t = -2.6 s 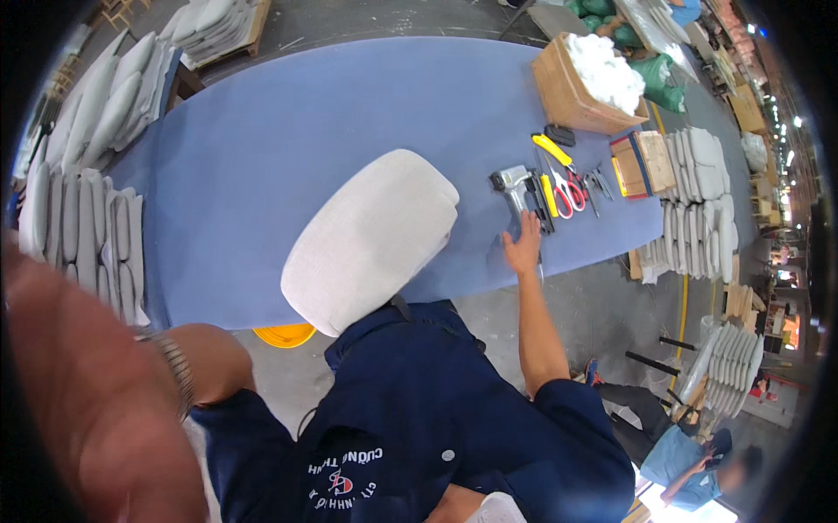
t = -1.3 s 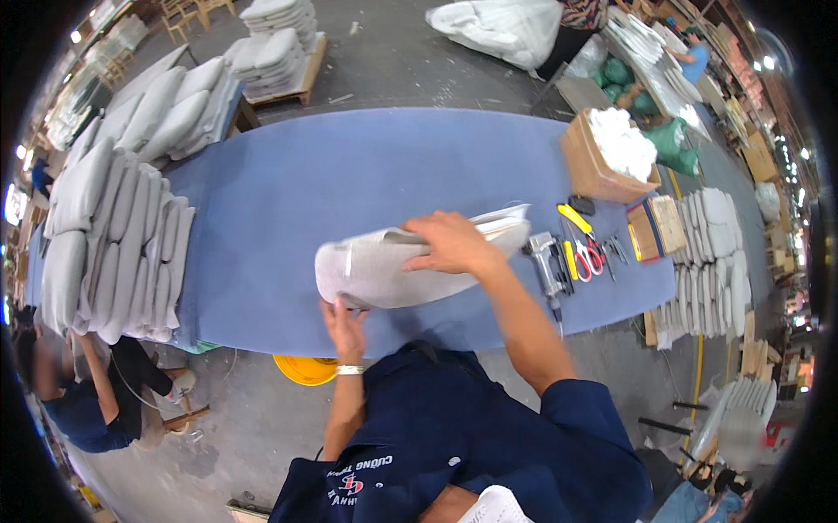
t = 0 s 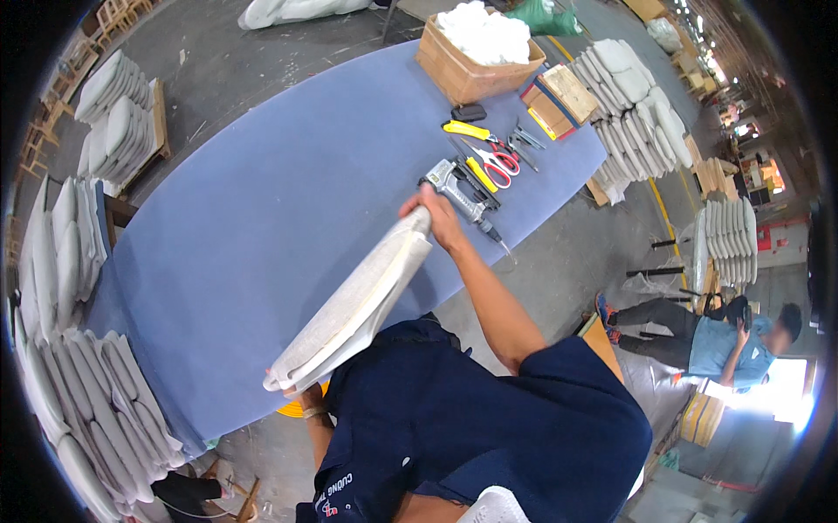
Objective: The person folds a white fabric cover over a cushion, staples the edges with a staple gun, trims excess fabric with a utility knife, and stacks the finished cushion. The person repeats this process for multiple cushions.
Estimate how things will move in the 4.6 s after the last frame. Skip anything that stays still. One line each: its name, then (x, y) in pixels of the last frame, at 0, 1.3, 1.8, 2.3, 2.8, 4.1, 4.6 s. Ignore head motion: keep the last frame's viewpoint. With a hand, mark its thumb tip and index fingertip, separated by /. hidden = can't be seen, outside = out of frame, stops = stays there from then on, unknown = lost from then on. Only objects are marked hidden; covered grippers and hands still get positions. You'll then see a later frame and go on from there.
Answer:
light grey fabric-covered cushion: (356, 303) (314, 221) (315, 224) (357, 279) (365, 282) (414, 269) (416, 234)
left hand: (284, 370)/(280, 358) (287, 315)/(282, 315) (264, 312)/(275, 318) (295, 377)/(314, 376) (296, 365)/(315, 366) (412, 256)/(405, 208) (411, 255)/(413, 217)
right hand: (424, 186)/(403, 215) (389, 154)/(391, 152) (380, 161)/(383, 166) (409, 208)/(415, 196) (408, 223)/(415, 225) (415, 236)/(407, 250) (450, 204)/(462, 192)

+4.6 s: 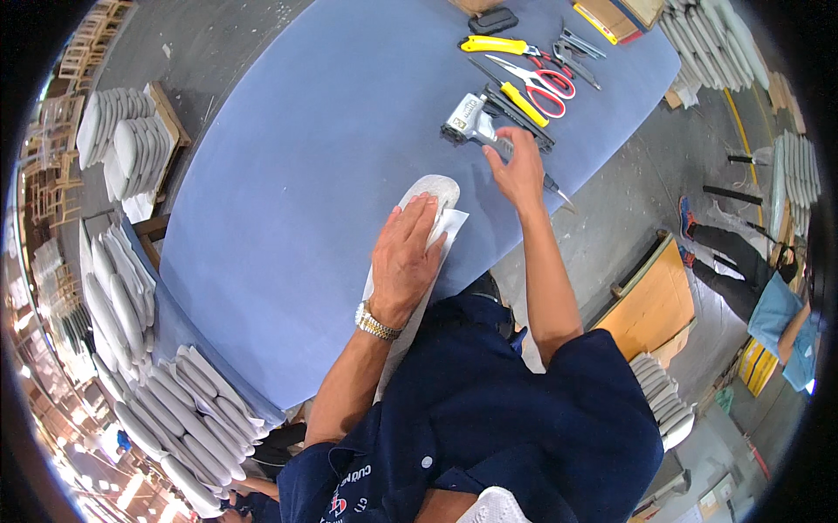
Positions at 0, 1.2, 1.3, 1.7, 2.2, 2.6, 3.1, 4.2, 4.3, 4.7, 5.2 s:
light grey fabric-covered cushion: (411, 277) (411, 270) (412, 269) (410, 265) (412, 254) (411, 265) (415, 288) (363, 232) (366, 230) (362, 234) (371, 223)
silver pneumatic staple gun: (487, 128) (482, 250) (483, 250) (482, 252) (487, 242) (487, 234) (481, 146) (480, 186) stops
left hand: (438, 239)/(432, 197) (430, 237)/(431, 196) (429, 239)/(430, 197) (428, 236)/(428, 196) (436, 237)/(434, 198) (438, 235)/(430, 199) (441, 261)/(420, 217) (332, 277)/(325, 273) (336, 274)/(326, 271) (333, 275)/(325, 273) (363, 283)/(351, 270)
right hand: (488, 149)/(502, 131) (469, 269)/(474, 240) (473, 267)/(475, 243) (468, 268)/(472, 242) (477, 261)/(484, 237) (482, 264)/(480, 230) (486, 158)/(494, 136) (408, 230)/(414, 232) (409, 249)/(419, 257) (400, 280)/(425, 301) (367, 285)/(404, 293)

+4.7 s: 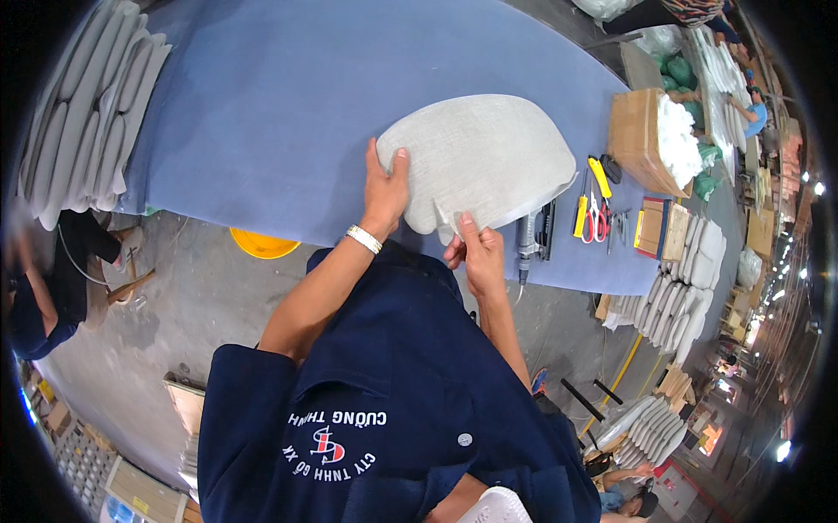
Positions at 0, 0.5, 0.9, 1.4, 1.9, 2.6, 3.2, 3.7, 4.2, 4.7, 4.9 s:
light grey fabric-covered cushion: (474, 160) (491, 162) (486, 157) (496, 135) (498, 131) (496, 132) (497, 136) (492, 140) (492, 143) (491, 137) (494, 127)
left hand: (405, 151)/(373, 142) (411, 183)/(394, 164) (424, 217)/(422, 168) (420, 190)/(416, 152) (417, 192)/(417, 165) (414, 190)/(406, 157) (413, 196)/(422, 173) (417, 199)/(420, 173) (420, 201)/(405, 156) (411, 192)/(405, 152) (404, 185)/(406, 146)
right hand: (467, 212)/(449, 244) (446, 188)/(444, 222) (443, 182)/(445, 216) (436, 159)/(437, 190) (432, 149)/(432, 186) (426, 160)/(429, 186) (439, 150)/(435, 182) (434, 156)/(438, 189) (434, 169)/(443, 199) (428, 168)/(429, 185) (421, 161)/(418, 172)

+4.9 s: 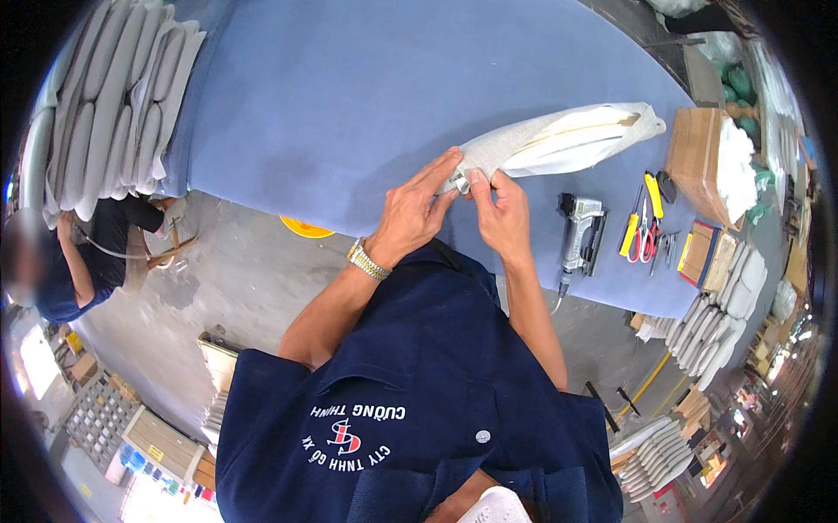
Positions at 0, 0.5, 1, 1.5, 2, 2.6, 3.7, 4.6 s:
light grey fabric-covered cushion: (553, 143) (548, 136) (545, 151) (547, 153) (551, 160) (548, 169) (548, 168) (542, 188)
silver pneumatic staple gun: (583, 231) (583, 231) (583, 231) (583, 231) (581, 217) (527, 251) (495, 254) (600, 259)
left hand: (453, 193)/(457, 153) (449, 187)/(444, 148) (469, 188)/(454, 149) (468, 184)/(456, 147) (479, 189)/(468, 148) (477, 206)/(473, 162) (459, 224)/(475, 166) (458, 247)/(470, 201)
right hand: (472, 172)/(468, 181) (463, 173)/(463, 177) (474, 195)/(464, 191) (496, 207)/(493, 200) (572, 235)/(596, 220) (501, 269)/(507, 261) (481, 272)/(489, 245) (598, 237)/(616, 225)

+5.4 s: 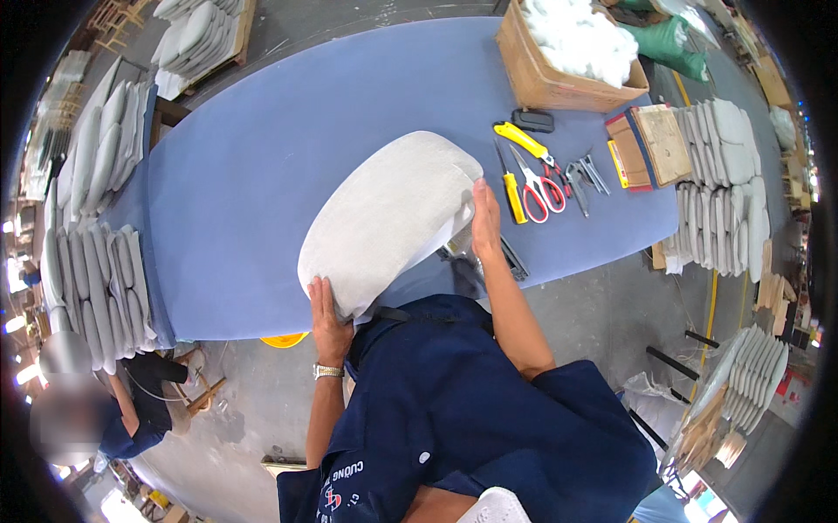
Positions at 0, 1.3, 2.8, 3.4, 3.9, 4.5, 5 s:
light grey fabric-covered cushion: (388, 220) (412, 269) (401, 255) (411, 256) (415, 260) (413, 255) (420, 250)
left hand: (348, 313)/(325, 278) (388, 336)/(366, 281) (425, 271)/(442, 205) (441, 245)/(446, 197) (454, 161)/(449, 148) (443, 212)/(434, 185) (451, 221)/(440, 181)
right hand: (467, 184)/(467, 185) (469, 232)/(476, 217) (461, 226)/(467, 240) (470, 218)/(468, 222) (464, 214)/(461, 218) (457, 210)/(455, 224) (459, 215)/(447, 231)

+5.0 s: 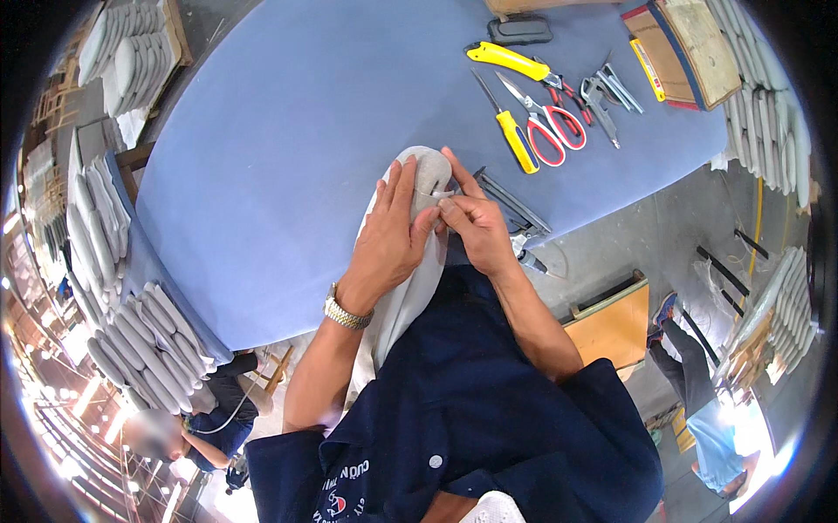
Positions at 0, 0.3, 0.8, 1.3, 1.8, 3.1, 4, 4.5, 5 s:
silver pneumatic staple gun: (511, 220) (511, 220) (506, 217) (523, 237) (489, 238) (476, 246) (480, 252) (478, 252) (474, 258)
left hand: (433, 211)/(408, 160) (432, 210)/(404, 158) (439, 207)/(411, 158) (444, 210)/(415, 161) (436, 222)/(417, 161) (428, 229)/(395, 175) (427, 235)/(395, 179) (434, 236)/(412, 171) (430, 242)/(400, 189)
right hand: (441, 203)/(432, 222) (460, 209)/(458, 197) (476, 228)/(466, 190) (507, 257)/(508, 199) (486, 260)/(475, 198) (470, 255)/(465, 200) (476, 264)/(465, 214) (472, 265)/(463, 216) (466, 263)/(459, 216)

